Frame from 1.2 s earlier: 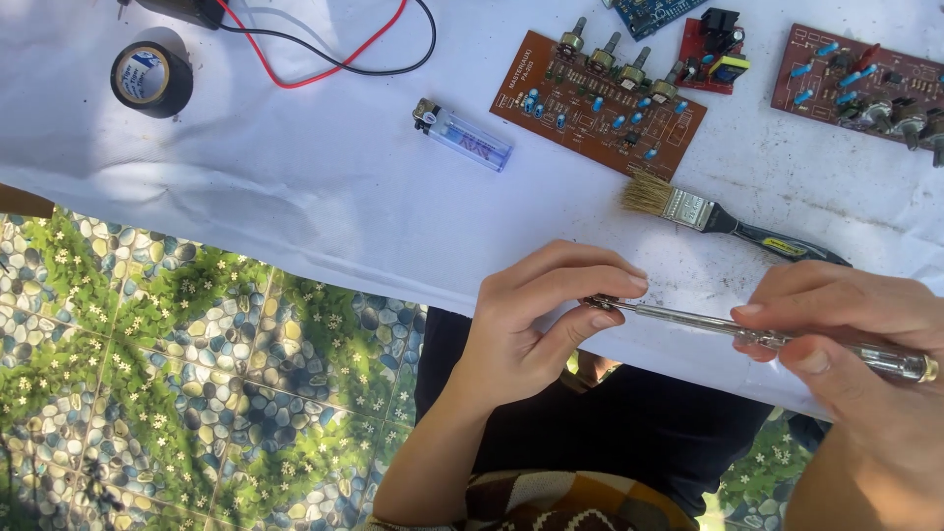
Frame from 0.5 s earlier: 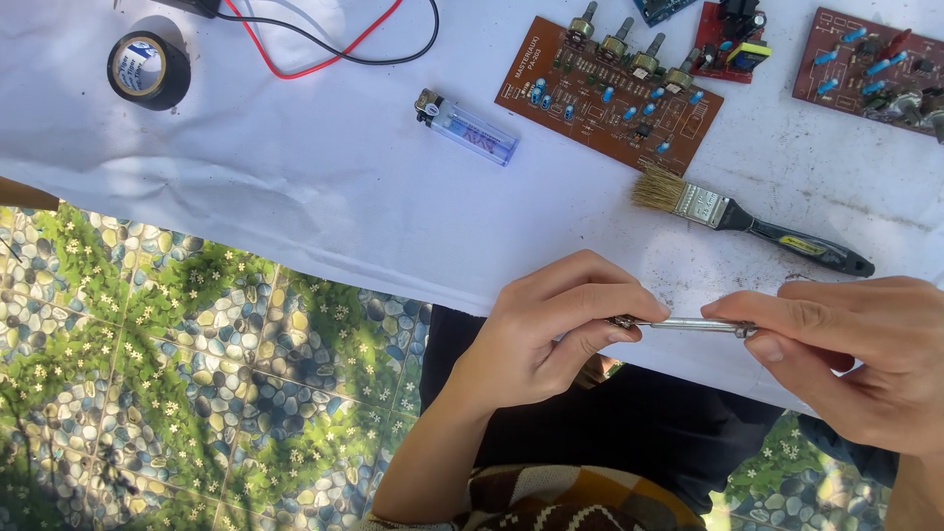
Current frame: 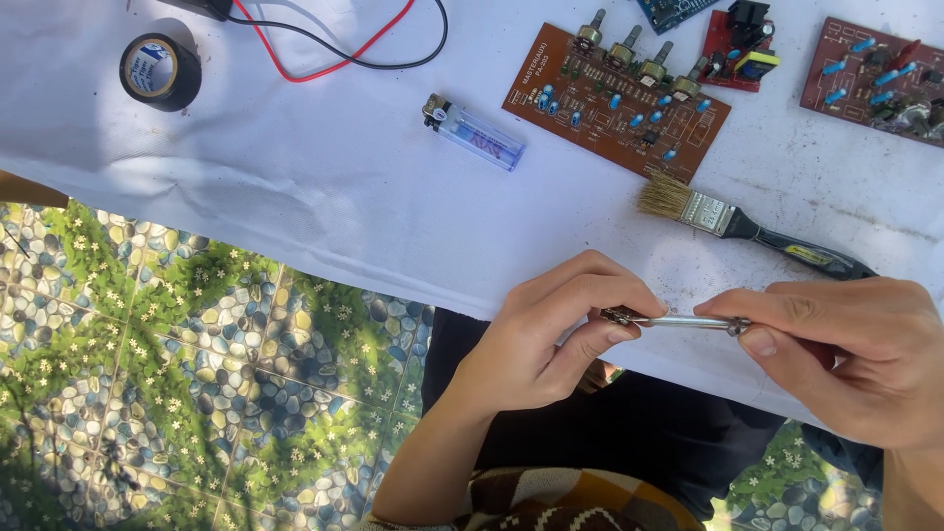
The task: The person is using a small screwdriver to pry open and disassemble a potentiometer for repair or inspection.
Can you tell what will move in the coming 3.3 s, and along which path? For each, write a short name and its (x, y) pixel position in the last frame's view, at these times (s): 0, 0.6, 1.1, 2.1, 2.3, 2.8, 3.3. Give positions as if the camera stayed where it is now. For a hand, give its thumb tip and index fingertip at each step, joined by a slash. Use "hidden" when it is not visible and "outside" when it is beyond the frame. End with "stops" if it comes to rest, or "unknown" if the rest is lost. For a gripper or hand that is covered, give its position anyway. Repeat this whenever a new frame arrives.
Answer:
clear-handled small screwdriver: (739, 326) (745, 333) (759, 331) (771, 327) (770, 326) (773, 323) (758, 317)
right hand: (754, 336)/(718, 309) (755, 338)/(725, 302) (765, 337)/(741, 294) (779, 343)/(735, 308) (777, 342)/(743, 300) (778, 342)/(738, 306) (765, 333)/(726, 298)

